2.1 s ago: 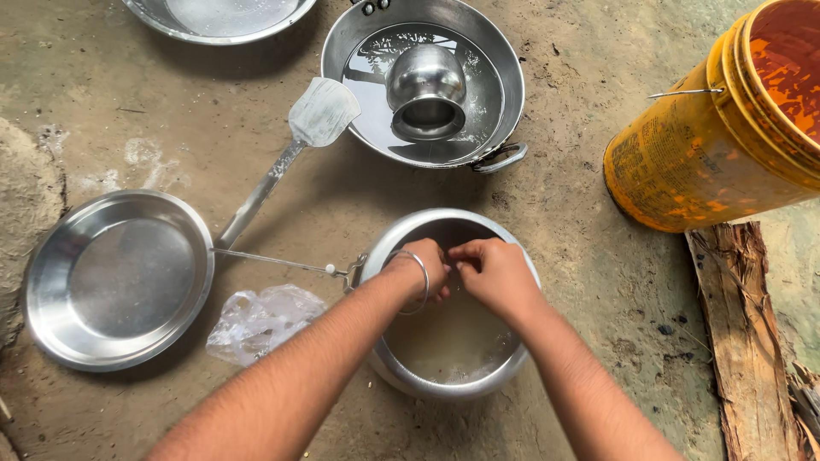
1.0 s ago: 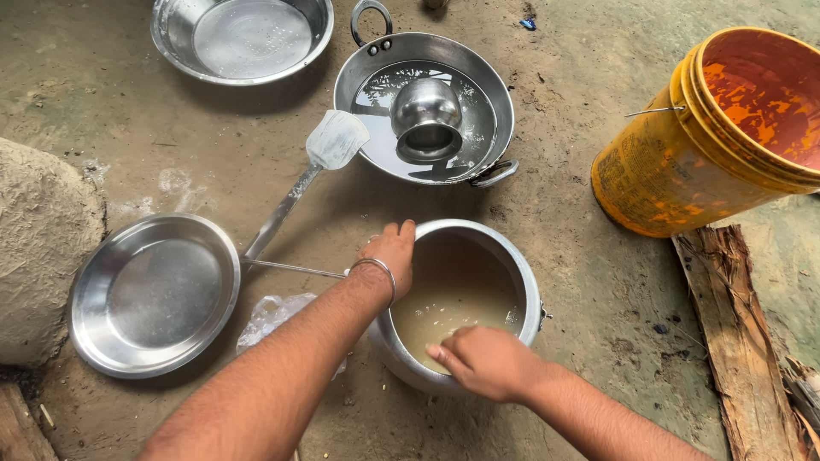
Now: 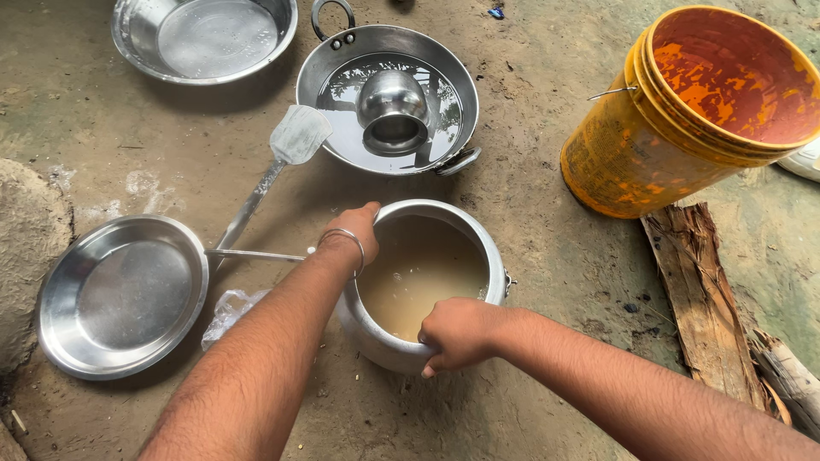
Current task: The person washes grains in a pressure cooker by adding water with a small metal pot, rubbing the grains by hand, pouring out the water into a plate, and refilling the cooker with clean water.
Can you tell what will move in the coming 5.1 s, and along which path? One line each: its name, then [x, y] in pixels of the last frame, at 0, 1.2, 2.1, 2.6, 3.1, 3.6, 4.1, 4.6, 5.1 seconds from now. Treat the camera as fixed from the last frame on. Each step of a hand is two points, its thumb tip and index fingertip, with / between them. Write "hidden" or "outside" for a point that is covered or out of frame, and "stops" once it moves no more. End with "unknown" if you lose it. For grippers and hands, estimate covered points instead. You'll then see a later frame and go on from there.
aluminium pressure cooker: [423, 284] [453, 216] [342, 78] [327, 44] outside outside outside outside outside
left hand: [362, 240]/[376, 212] [334, 189]/[327, 186] [270, 79]/[277, 86] [273, 77]/[277, 86] [260, 43]/[272, 44] [246, 46]/[253, 47] [236, 51]/[250, 53] [240, 65]/[248, 59] [245, 75]/[253, 67]
right hand: [429, 377]/[439, 353] [474, 239]/[542, 192] [298, 50]/[352, 19] outside outside outside outside outside outside

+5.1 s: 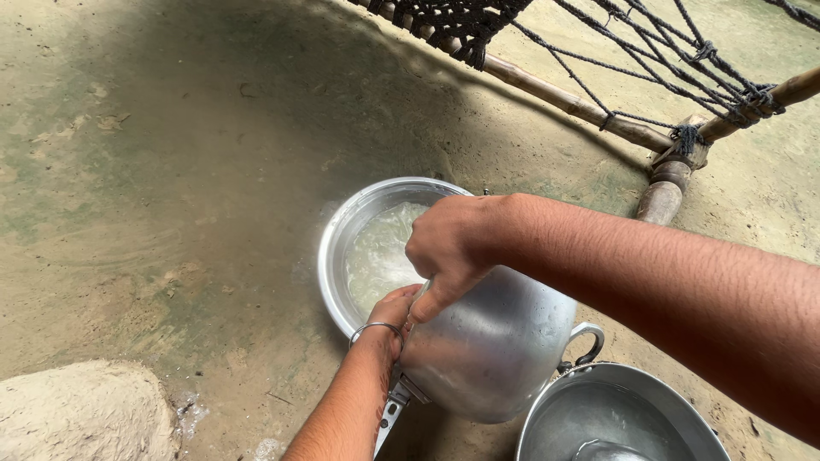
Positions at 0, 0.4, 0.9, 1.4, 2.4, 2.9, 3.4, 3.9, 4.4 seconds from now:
aluminium pressure cooker: [487, 318] [481, 319] [480, 328] [436, 332] [369, 337] [369, 315] [388, 308] [394, 311] [403, 309]
left hand: [413, 305]/[422, 288] [419, 297]/[426, 288] [415, 297]/[424, 287] [412, 249]/[412, 276] [391, 276]/[360, 273] [433, 245]/[399, 240] [462, 242]/[437, 236] [464, 246]/[455, 238] [480, 249]/[468, 247]
right hand: [415, 320]/[471, 280] [399, 327]/[455, 280] [407, 324]/[465, 283] [421, 311]/[453, 298] [441, 269]/[419, 259] [423, 278]/[402, 266] [415, 283]/[397, 274] [408, 287]/[393, 277] [403, 289]/[388, 277]

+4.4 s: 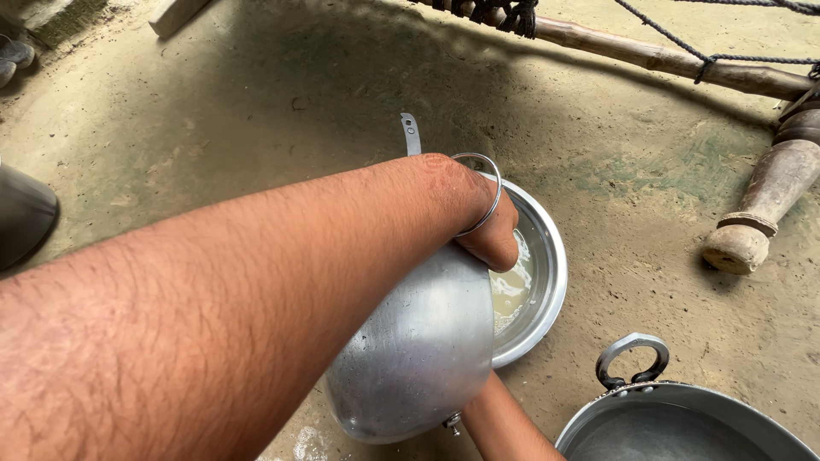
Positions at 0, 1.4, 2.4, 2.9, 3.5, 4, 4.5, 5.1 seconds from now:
aluminium pressure cooker: [410, 327] [332, 438] outside outside outside outside outside outside
left hand: [485, 256]/[486, 251] [230, 450]/[214, 343] outside outside outside outside outside outside
right hand: [428, 300]/[415, 287] [458, 397]/[456, 320] outside outside outside outside outside outside

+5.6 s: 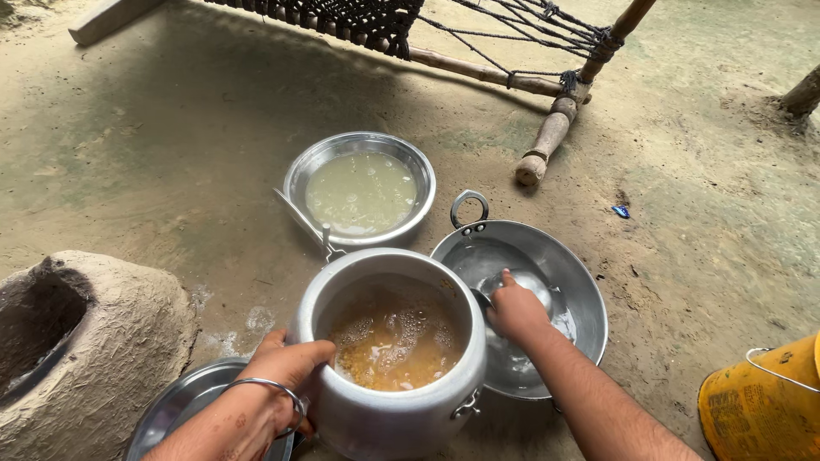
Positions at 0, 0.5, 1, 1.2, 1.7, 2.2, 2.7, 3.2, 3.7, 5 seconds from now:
aluminium pressure cooker: [389, 348] [389, 346] [393, 351] [395, 353] [400, 370] [408, 375] [410, 320] [397, 337] [402, 335] [402, 329]
small round steel pot: [515, 300] [494, 248] hidden [475, 261] [524, 309] [496, 344] stops
left hand: [333, 352]/[287, 336] [334, 343]/[287, 336] [342, 346]/[302, 350] [342, 350]/[303, 348] [341, 372]/[294, 340] [342, 382]/[310, 341] [342, 314]/[328, 280] [328, 330]/[316, 304] [329, 326]/[323, 305] [326, 327]/[317, 300]
right hand: [501, 312]/[504, 310] [521, 229]/[531, 246] [439, 281]/[442, 285] [460, 244]/[464, 250] [536, 280]/[541, 276] [478, 350]/[463, 302] [482, 296]/[474, 244] [472, 306]/[455, 262] [475, 294]/[459, 250] [474, 293]/[465, 240]

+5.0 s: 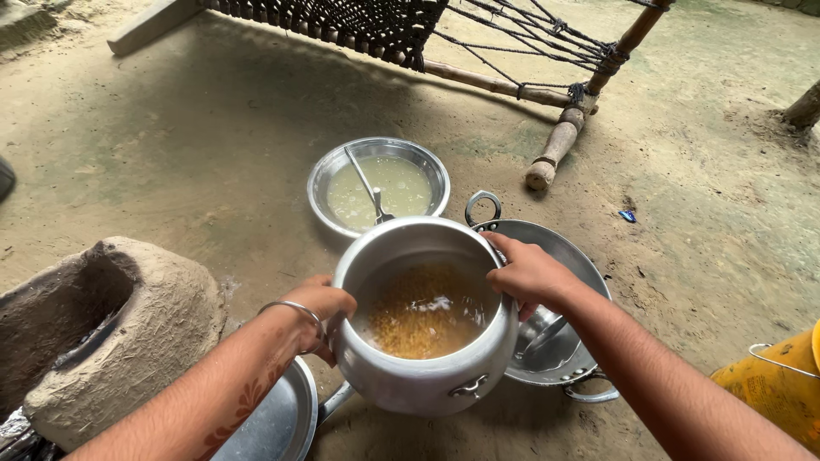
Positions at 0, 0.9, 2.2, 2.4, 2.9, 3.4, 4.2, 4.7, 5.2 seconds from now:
aluminium pressure cooker: [424, 315] [426, 324] [442, 313] [445, 319] [490, 406] outside outside outside outside
left hand: [353, 310]/[342, 288] [351, 330]/[346, 295] [376, 288]/[387, 264] [375, 291]/[386, 270] [394, 387]/[385, 332] outside outside outside outside
right hand: [493, 280]/[484, 233] [495, 296]/[484, 240] [524, 315]/[537, 258] [533, 323]/[537, 261] [579, 390]/[568, 315] outside outside outside outside

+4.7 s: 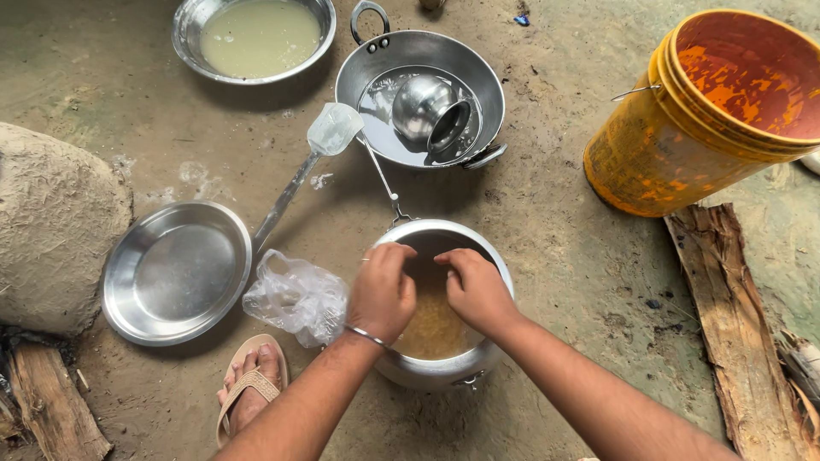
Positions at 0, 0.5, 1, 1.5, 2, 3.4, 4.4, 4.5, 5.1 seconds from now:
left hand: [400, 277]/[405, 251] [415, 298]/[414, 306] [447, 298]/[451, 297] [445, 271]/[441, 276] [445, 273]/[443, 278] [431, 267]/[438, 284] [435, 278]/[434, 288] [435, 287]/[431, 297] [265, 363]/[249, 364]
right hand: [453, 274]/[441, 260] [443, 295]/[451, 299] [456, 290]/[442, 293] [449, 257]/[438, 271] [448, 257]/[436, 272] [455, 268]/[423, 276] [453, 268]/[456, 287] [451, 291]/[462, 295] [439, 376]/[444, 380]

